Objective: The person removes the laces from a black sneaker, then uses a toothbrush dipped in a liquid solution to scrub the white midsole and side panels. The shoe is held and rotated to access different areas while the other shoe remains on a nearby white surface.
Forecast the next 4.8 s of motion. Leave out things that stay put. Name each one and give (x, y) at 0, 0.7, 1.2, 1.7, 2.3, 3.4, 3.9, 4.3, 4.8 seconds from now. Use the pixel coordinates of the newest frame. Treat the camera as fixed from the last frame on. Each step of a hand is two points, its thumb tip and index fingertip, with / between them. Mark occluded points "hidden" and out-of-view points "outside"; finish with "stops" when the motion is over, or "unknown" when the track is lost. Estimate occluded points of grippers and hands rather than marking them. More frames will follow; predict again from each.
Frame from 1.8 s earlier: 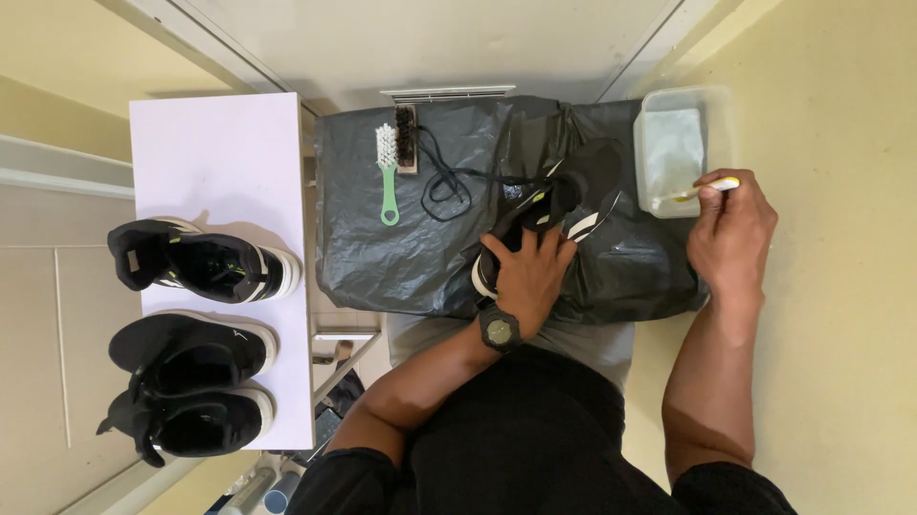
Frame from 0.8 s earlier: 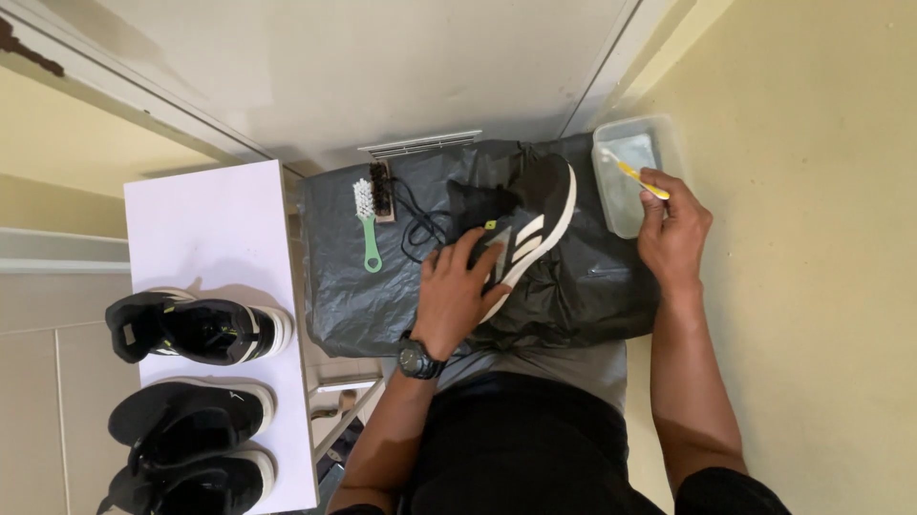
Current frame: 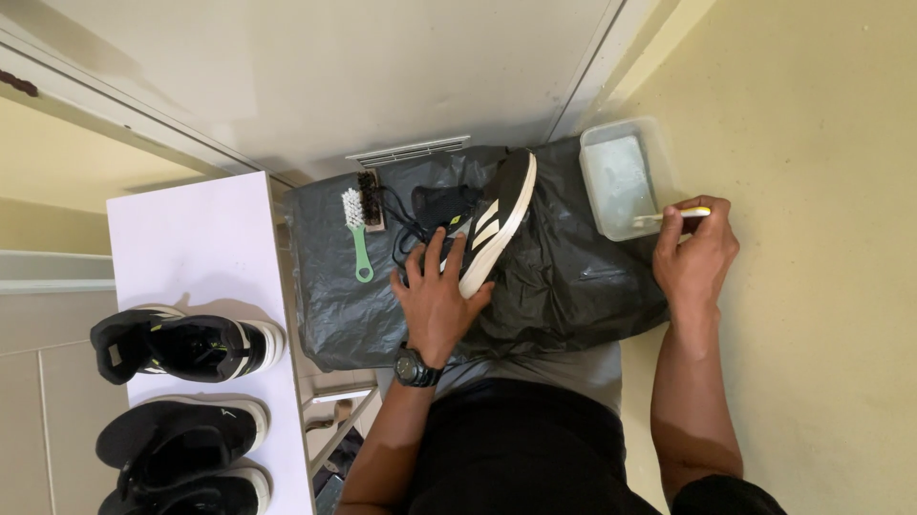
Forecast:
yellow and white toothbrush: (672, 216) (626, 177) (618, 176) (645, 189) (630, 200) (616, 197) (646, 195) (618, 206) (637, 206)
right hand: (673, 206)/(685, 207) (626, 185)/(637, 185) (626, 187)/(630, 187) (643, 200)/(651, 195) (637, 203)/(636, 201) (625, 212)/(621, 208) (648, 214)/(648, 211) (624, 225)/(622, 221) (640, 225)/(640, 223)

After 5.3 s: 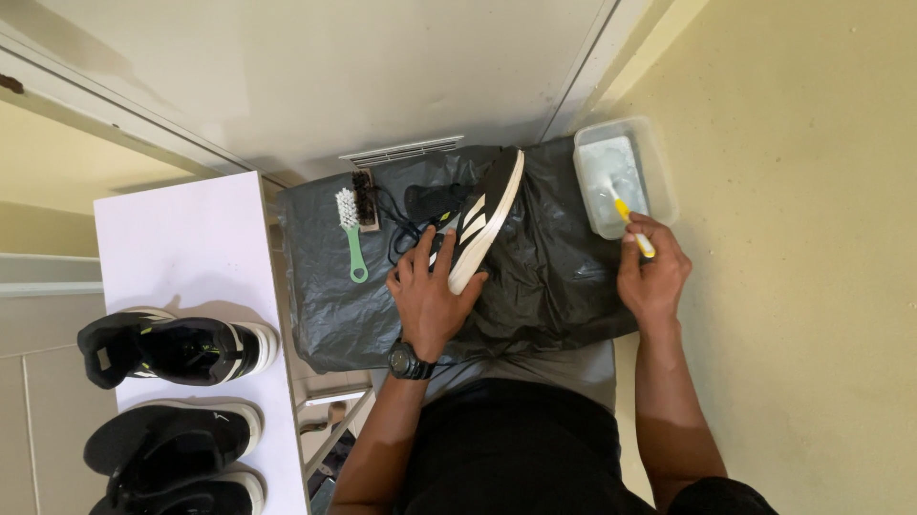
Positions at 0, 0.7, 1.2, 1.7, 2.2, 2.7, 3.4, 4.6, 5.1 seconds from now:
yellow and white toothbrush: (626, 215) (646, 222) (621, 226) (635, 227) (648, 233) (631, 242) (643, 196) (645, 221) (640, 186)
right hand: (633, 233)/(631, 231) (647, 240)/(646, 238) (630, 242)/(629, 242) (644, 243)/(643, 242) (653, 245)/(653, 242) (642, 249)/(642, 246) (645, 210)/(649, 207) (646, 215)/(650, 215) (642, 197)/(639, 192)

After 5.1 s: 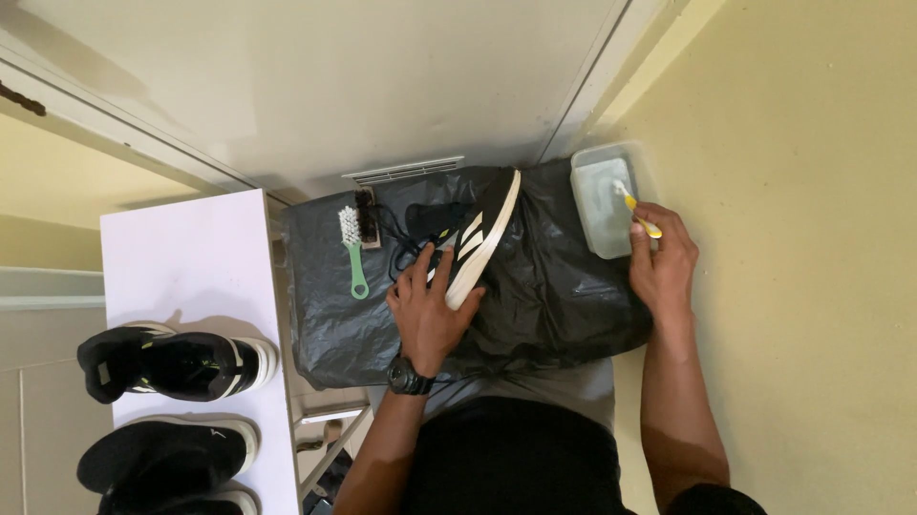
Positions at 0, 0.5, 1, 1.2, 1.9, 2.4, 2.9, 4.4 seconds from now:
yellow and white toothbrush: (636, 209) (621, 233) (651, 242) (657, 238) (658, 227) (622, 204) (623, 238) (618, 228)
right hand: (639, 220)/(635, 214) (632, 236)/(622, 231) (664, 235)/(658, 237) (665, 230)/(662, 232) (663, 222)/(666, 215) (627, 219)/(627, 210) (634, 242)/(632, 242) (634, 244)/(640, 231)

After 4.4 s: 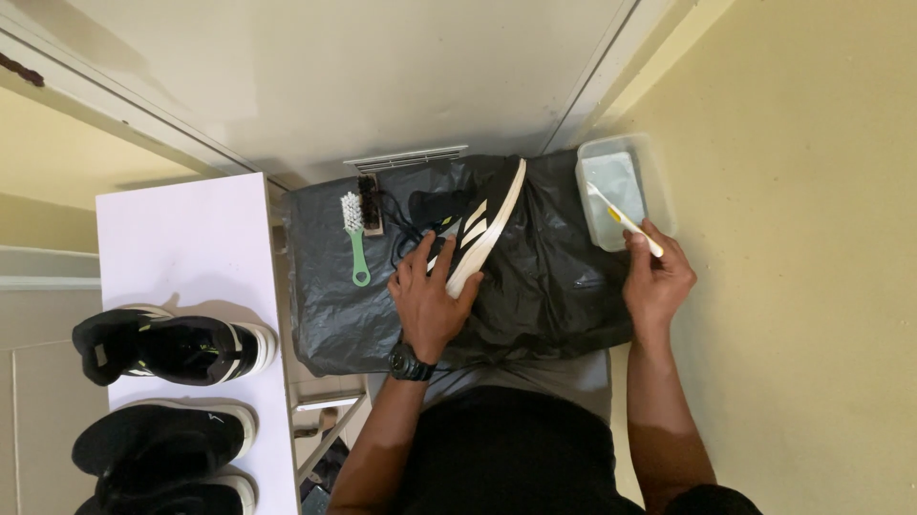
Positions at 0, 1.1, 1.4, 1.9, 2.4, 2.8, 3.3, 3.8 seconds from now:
yellow and white toothbrush: (623, 219) (654, 220) (641, 233) (628, 237) (640, 248) (651, 248) (632, 256) (641, 259)
right hand: (639, 236)/(645, 223) (680, 247)/(683, 236) (649, 265)/(651, 258) (631, 273)/(637, 270) (636, 287)/(648, 257) (650, 285)/(656, 259) (635, 288)/(637, 265) (643, 296)/(644, 263)

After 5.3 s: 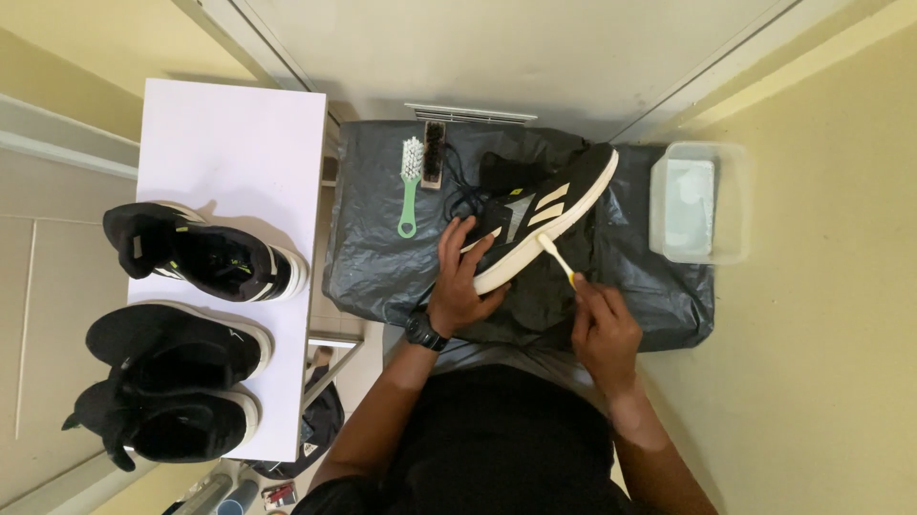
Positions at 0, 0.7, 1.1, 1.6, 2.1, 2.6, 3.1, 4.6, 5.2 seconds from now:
yellow and white toothbrush: (567, 270) (569, 263) (521, 297) (581, 253) (582, 255) (509, 310) (579, 273) (600, 244) (551, 287)
left hand: (510, 281)/(493, 235) (512, 283)/(486, 230) (509, 285)/(482, 229) (511, 281)/(482, 228) (502, 285)/(475, 223) (506, 285)/(459, 223) (500, 285)/(461, 223) (503, 284)/(465, 223) (508, 287)/(475, 224)
right hand: (582, 297)/(573, 282) (580, 289)/(569, 273) (544, 317)/(527, 305) (598, 279)/(586, 263) (593, 282)/(585, 267) (534, 332)/(516, 316) (593, 300)/(581, 285) (616, 272)/(606, 255) (567, 309)/(555, 298)

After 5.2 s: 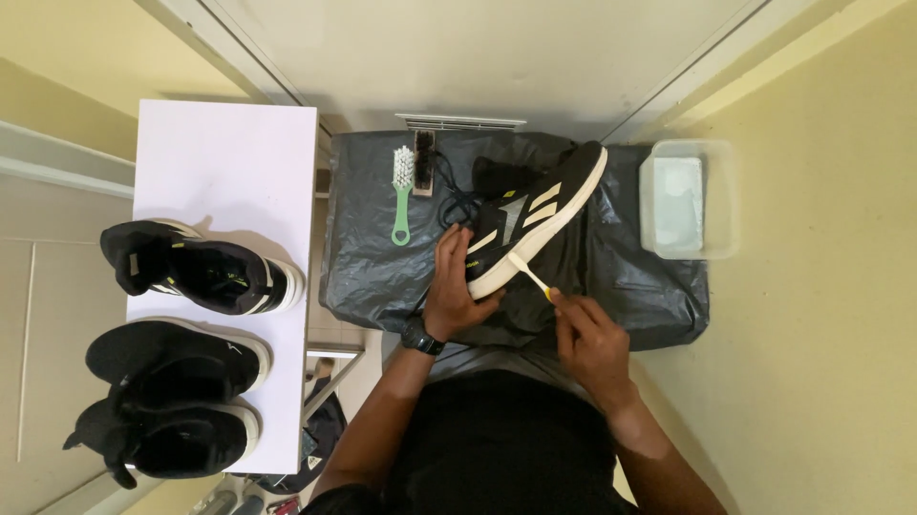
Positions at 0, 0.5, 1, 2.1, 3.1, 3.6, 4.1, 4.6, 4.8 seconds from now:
yellow and white toothbrush: (545, 288) (601, 233) (629, 186) (622, 214) (624, 191) (601, 233) (630, 179) (637, 181) (636, 186)
right hand: (561, 309)/(548, 298) (618, 260)/(606, 244) (641, 214)/(633, 195) (637, 237)/(633, 229) (638, 219)/(631, 209) (618, 256)/(611, 247) (642, 200)/(636, 192) (651, 205)/(644, 192) (650, 212)/(644, 200)

